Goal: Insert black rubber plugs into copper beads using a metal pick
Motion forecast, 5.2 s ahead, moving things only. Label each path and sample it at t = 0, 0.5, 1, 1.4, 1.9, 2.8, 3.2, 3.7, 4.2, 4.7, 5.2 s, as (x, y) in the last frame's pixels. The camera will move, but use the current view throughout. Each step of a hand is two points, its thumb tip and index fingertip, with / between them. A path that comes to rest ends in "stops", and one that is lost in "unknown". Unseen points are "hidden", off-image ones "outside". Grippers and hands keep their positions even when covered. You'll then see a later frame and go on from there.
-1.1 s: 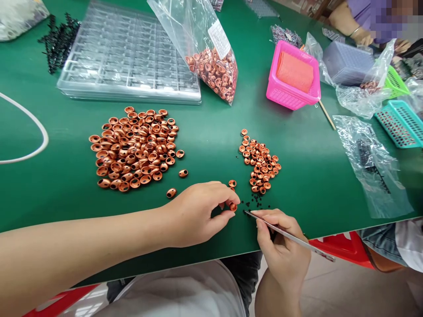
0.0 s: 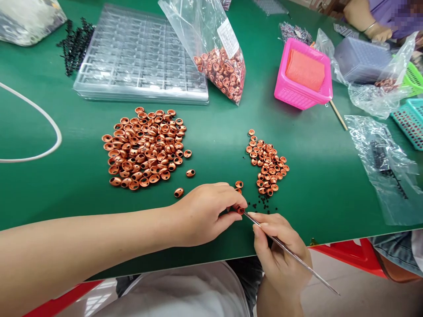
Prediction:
metal tweezers: (291, 253) (290, 257) (292, 259) (290, 256) (287, 264) (300, 253) (302, 254) (309, 251) (327, 265) (264, 282) (259, 278)
copper bead: (241, 210) (240, 209) (241, 210) (240, 210) (239, 216) (243, 213) (244, 214) (241, 211) (243, 210) (244, 227) (240, 228)
left hand: (239, 213)/(245, 212) (240, 215)/(245, 213) (239, 214)/(244, 212) (238, 211)/(244, 212) (240, 216)/(241, 222) (242, 216)/(246, 217) (242, 216)/(250, 218) (241, 213)/(248, 214) (242, 213)/(248, 214) (244, 228)/(252, 232) (243, 231)/(247, 238)
right hand: (255, 230)/(262, 228) (255, 230)/(259, 230) (255, 232)/(260, 232) (253, 230)/(257, 230) (254, 238)/(254, 236) (263, 232)/(272, 233) (263, 232)/(271, 233) (272, 228)/(281, 229) (316, 254)/(300, 243) (253, 236)/(246, 231) (249, 242)/(238, 236)

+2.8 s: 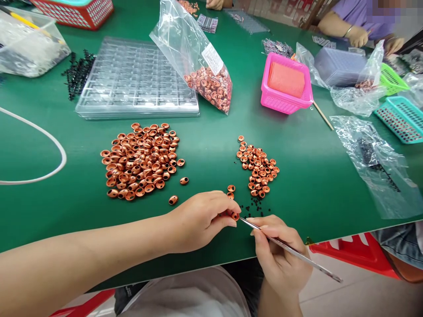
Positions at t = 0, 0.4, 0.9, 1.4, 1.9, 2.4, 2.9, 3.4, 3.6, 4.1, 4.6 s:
metal tweezers: (290, 249) (292, 251) (298, 247) (311, 257) (257, 282) (253, 278) (248, 262) (261, 260) (273, 259) (283, 263) (320, 237)
copper bead: (235, 216) (236, 216) (233, 213) (234, 212) (235, 228) (231, 229) (224, 215) hidden hidden hidden hidden
left hand: (234, 218)/(239, 219) (234, 218)/(242, 220) (233, 215)/(240, 216) (233, 215)/(239, 216) (235, 229)/(243, 233) (234, 232)/(239, 239) (222, 219)/(225, 220) (198, 194)/(214, 184) (229, 203)/(231, 200) (229, 199)/(227, 205) (233, 218)/(236, 219)
right hand: (256, 233)/(262, 232) (256, 233)/(262, 232) (264, 228)/(271, 228) (302, 248)/(286, 239) (247, 238)/(238, 233) (243, 244)/(232, 238) (243, 232)/(237, 238) (256, 226)/(255, 227) (260, 225)/(263, 226) (264, 228)/(268, 226) (306, 222)/(287, 215)

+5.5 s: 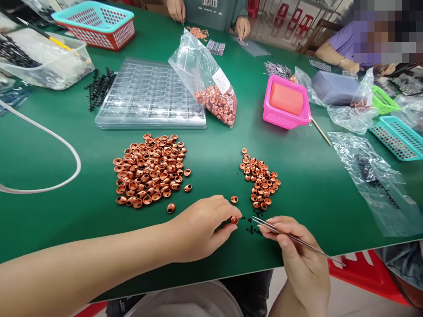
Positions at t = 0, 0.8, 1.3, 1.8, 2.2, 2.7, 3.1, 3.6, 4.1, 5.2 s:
metal tweezers: (297, 240) (298, 246) (296, 250) (294, 250) (294, 251) (294, 252) (294, 253) (294, 254) (293, 257) (284, 257)
tiny black rubber plug: hidden hidden hidden hidden hidden hidden (246, 227) (246, 227) (246, 229) (238, 222)
right hand: (282, 237)/(279, 229) (275, 240)/(277, 237) (269, 242)/(273, 241) (268, 242)/(271, 241) (268, 242)/(271, 241) (268, 242)/(271, 242) (268, 241)/(271, 242) (267, 242)/(270, 242) (266, 243)/(269, 244) (254, 240)/(258, 240)

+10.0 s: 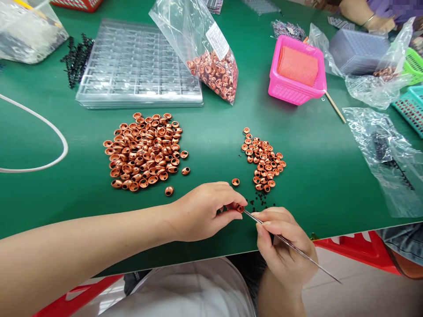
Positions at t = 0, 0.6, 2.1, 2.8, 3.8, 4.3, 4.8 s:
metal tweezers: (292, 246) (292, 247) (292, 250) (286, 257) (291, 245) stops

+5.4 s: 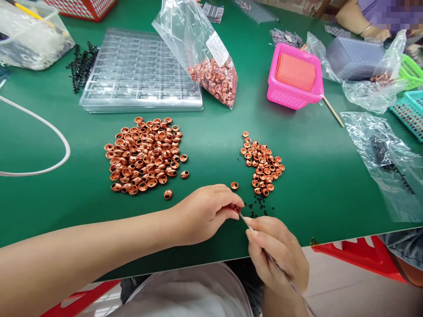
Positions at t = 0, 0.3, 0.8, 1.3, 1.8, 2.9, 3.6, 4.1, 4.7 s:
metal tweezers: (278, 265) (298, 251) (340, 260) (336, 261) (256, 267) (241, 254) (271, 263) (340, 245) (337, 242)
copper bead: (237, 209) (239, 210) (240, 215) (239, 216) (240, 219) (237, 222) (200, 201) (175, 186) (175, 186)
copper bead: (234, 185) (234, 185) (234, 185) (234, 185) (234, 185) (234, 185) (234, 185) (231, 192) (231, 196)
left hand: (237, 209)/(242, 212) (238, 214)/(245, 212) (239, 221)/(246, 222) (237, 217)/(245, 222) (238, 220)/(247, 222) (235, 224)/(241, 232) (213, 194)/(218, 174) (233, 196)/(228, 192) (227, 198)/(228, 199)
right hand: (254, 236)/(250, 236) (266, 232)/(276, 236) (335, 251)/(311, 242) (332, 251)/(310, 239) (246, 230)/(243, 230) (243, 230)/(236, 231) (261, 227)/(263, 229) (318, 222)/(314, 216) (314, 219)/(310, 211)

